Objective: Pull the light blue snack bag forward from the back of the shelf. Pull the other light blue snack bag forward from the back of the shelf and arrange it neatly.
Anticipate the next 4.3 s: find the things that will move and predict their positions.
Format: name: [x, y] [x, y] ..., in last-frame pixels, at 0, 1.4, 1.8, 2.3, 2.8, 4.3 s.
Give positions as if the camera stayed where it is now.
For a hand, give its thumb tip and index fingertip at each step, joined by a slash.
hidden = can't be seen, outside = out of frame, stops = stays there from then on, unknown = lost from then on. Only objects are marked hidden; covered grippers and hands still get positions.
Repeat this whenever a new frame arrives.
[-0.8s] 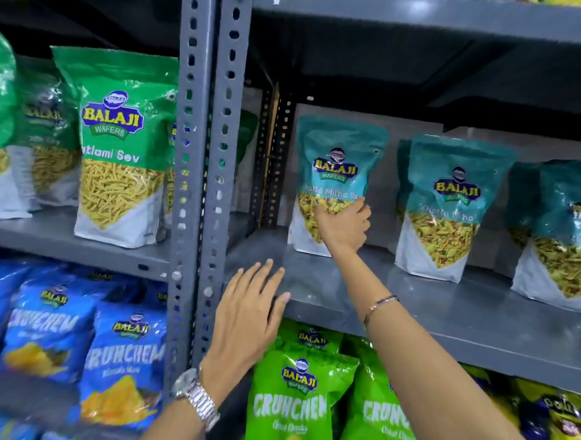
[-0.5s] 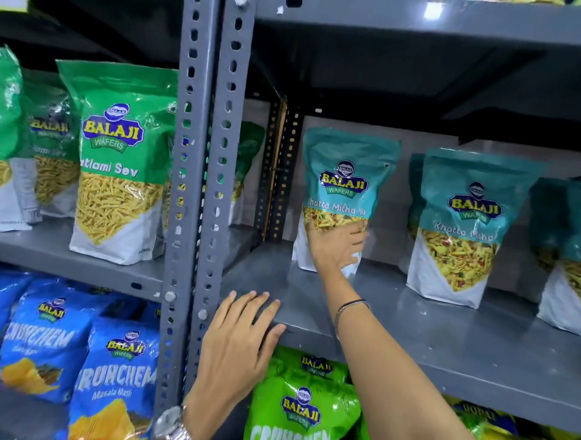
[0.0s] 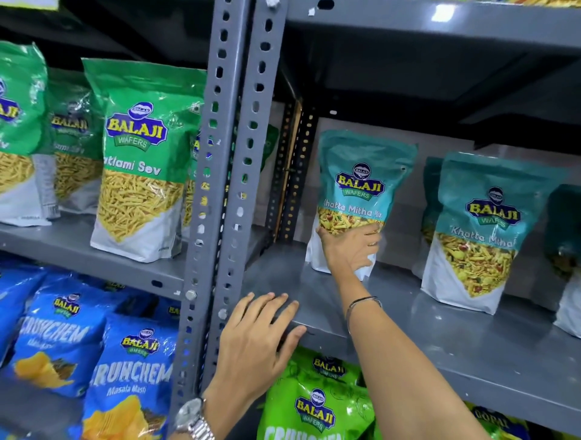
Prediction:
light blue Balaji snack bag: [358, 203] [367, 217] stops
left hand: [299, 321]/[292, 302] [298, 325]/[288, 310] [299, 325]/[288, 311] [299, 325]/[288, 310] [298, 326]/[289, 310] [449, 372]/[431, 344]
right hand: [318, 225]/[381, 226] [311, 251]/[406, 250] [313, 250]/[407, 250] [313, 250]/[408, 249] [311, 249]/[409, 250] [440, 252]/[517, 257]

